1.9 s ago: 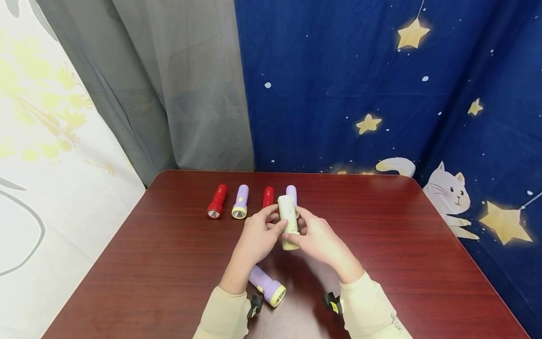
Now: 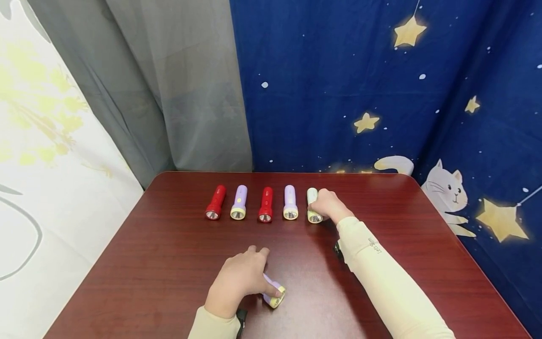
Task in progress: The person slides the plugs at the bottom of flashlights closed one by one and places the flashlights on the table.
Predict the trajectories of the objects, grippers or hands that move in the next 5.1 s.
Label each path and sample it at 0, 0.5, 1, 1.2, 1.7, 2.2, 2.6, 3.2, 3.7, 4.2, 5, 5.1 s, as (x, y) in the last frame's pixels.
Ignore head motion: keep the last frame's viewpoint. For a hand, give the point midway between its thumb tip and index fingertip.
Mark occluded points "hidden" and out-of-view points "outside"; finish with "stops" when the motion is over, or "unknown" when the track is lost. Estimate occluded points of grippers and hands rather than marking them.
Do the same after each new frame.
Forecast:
purple flashlight with yellow rim: (269, 287) (270, 287) (271, 286) (271, 285) (271, 255) (279, 221) (283, 214) (290, 203) (287, 210) (292, 216) (293, 221) (292, 221)
left hand: (268, 277) (269, 284) (270, 285) (270, 283) (270, 246) (280, 209) (296, 217) (275, 189) (280, 200) (285, 205) (288, 209) (288, 209)
right hand: (311, 207) (307, 207) (310, 197) (308, 194) (292, 198) (273, 211) (284, 221) (286, 206) (283, 208) (285, 205) (286, 209) (287, 209)

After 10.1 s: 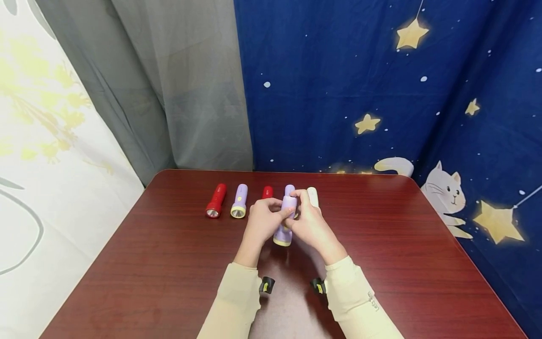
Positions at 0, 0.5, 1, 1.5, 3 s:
purple flashlight with yellow rim: (286, 220) (289, 218) (307, 190) (332, 189) (335, 205)
right hand: (283, 209) (282, 203) (304, 180) (329, 180) (328, 197)

